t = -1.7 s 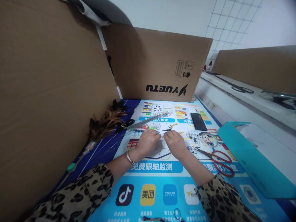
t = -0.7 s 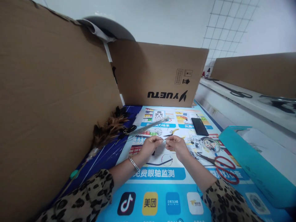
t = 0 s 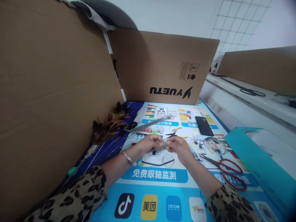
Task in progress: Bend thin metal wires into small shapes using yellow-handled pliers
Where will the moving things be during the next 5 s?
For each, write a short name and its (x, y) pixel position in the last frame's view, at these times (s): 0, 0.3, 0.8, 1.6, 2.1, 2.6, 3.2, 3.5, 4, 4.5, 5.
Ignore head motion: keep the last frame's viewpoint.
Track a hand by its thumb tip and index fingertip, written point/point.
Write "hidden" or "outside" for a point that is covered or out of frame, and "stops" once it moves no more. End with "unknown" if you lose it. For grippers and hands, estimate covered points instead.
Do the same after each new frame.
right hand: (169, 142)/(169, 142) (169, 141)/(169, 141) (169, 140)/(169, 141) (166, 143)/(168, 144) (178, 142)/(177, 142) (178, 139)/(178, 143) (171, 143)/(170, 145) (173, 143)/(171, 144) (182, 140)/(181, 142) (175, 143)/(173, 145) (172, 143)/(170, 143)

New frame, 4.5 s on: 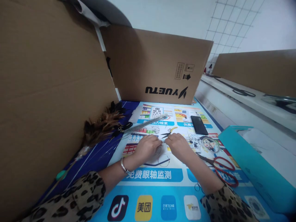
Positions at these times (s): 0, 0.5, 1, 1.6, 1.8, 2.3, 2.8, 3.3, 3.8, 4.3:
right hand: (170, 142)/(169, 144) (167, 142)/(165, 143) (164, 139)/(164, 141) (164, 140)/(164, 141) (164, 140)/(164, 142) (167, 138)/(166, 139) (173, 139)/(173, 143) (173, 140)/(172, 140) (173, 138)/(172, 140) (165, 142)/(165, 143)

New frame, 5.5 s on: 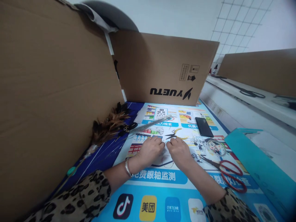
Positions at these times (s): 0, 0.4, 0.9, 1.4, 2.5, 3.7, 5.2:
thin metal wire: (166, 144) (165, 142) (165, 143) (165, 144) (165, 145) (170, 143) (176, 142)
left hand: (161, 147)/(161, 148) (160, 143)/(162, 144) (165, 144)/(164, 143) (164, 144)/(163, 146) (166, 145)/(164, 146) (164, 151)/(164, 151) (172, 145)/(171, 146)
right hand: (171, 146)/(170, 147) (169, 144)/(168, 145) (168, 142)/(168, 143) (167, 143)/(168, 144) (167, 143)/(168, 144) (177, 148)/(179, 148) (178, 149)/(177, 148)

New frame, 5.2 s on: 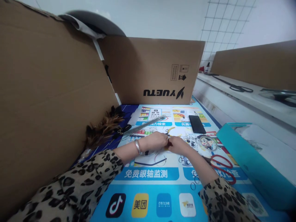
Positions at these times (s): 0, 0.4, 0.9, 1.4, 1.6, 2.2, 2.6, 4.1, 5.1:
thin metal wire: (168, 140) (167, 139) (163, 141) (161, 141) (161, 140) (160, 140) (160, 141) (163, 141) (161, 138)
left hand: (164, 143)/(163, 145) (164, 143)/(163, 142) (158, 142)/(158, 144) (156, 141)/(158, 142) (157, 139)/(159, 141) (160, 140)/(159, 141) (159, 141)/(159, 142) (158, 145)/(157, 146) (154, 140)/(155, 142)
right hand: (170, 147)/(170, 146) (170, 145)/(170, 145) (167, 144)/(168, 147) (166, 141)/(166, 144) (164, 139)/(164, 140) (162, 138)/(162, 138) (161, 138)/(162, 138) (171, 137)/(171, 140) (166, 140)/(164, 142)

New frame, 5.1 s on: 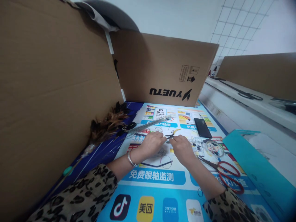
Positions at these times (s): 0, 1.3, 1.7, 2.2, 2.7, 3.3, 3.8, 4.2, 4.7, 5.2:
left hand: (161, 142)/(162, 143) (165, 142)/(165, 141) (166, 143)/(165, 142) (166, 144)/(165, 144) (166, 144)/(165, 144) (163, 153)/(164, 152) (165, 146)/(164, 147) (166, 141)/(167, 142) (164, 141)/(164, 144) (161, 141)/(161, 143)
right hand: (174, 142)/(171, 144) (169, 141)/(169, 142) (169, 141)/(169, 142) (169, 141)/(169, 142) (169, 141)/(169, 142) (179, 142)/(177, 143) (180, 140)/(178, 142) (176, 140)/(175, 142) (176, 141)/(173, 142) (174, 143)/(172, 144)

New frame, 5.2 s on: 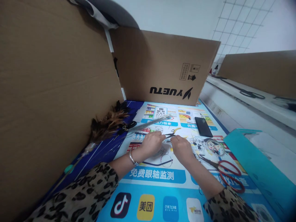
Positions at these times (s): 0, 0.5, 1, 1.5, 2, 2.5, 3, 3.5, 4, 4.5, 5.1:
left hand: (161, 140)/(161, 141) (162, 139)/(162, 141) (166, 140)/(165, 141) (168, 142)/(166, 142) (168, 139)/(167, 142) (169, 142)/(166, 142) (170, 143)/(166, 143) (168, 141)/(166, 142) (167, 152)/(166, 152) (168, 143)/(165, 146) (167, 137)/(164, 142)

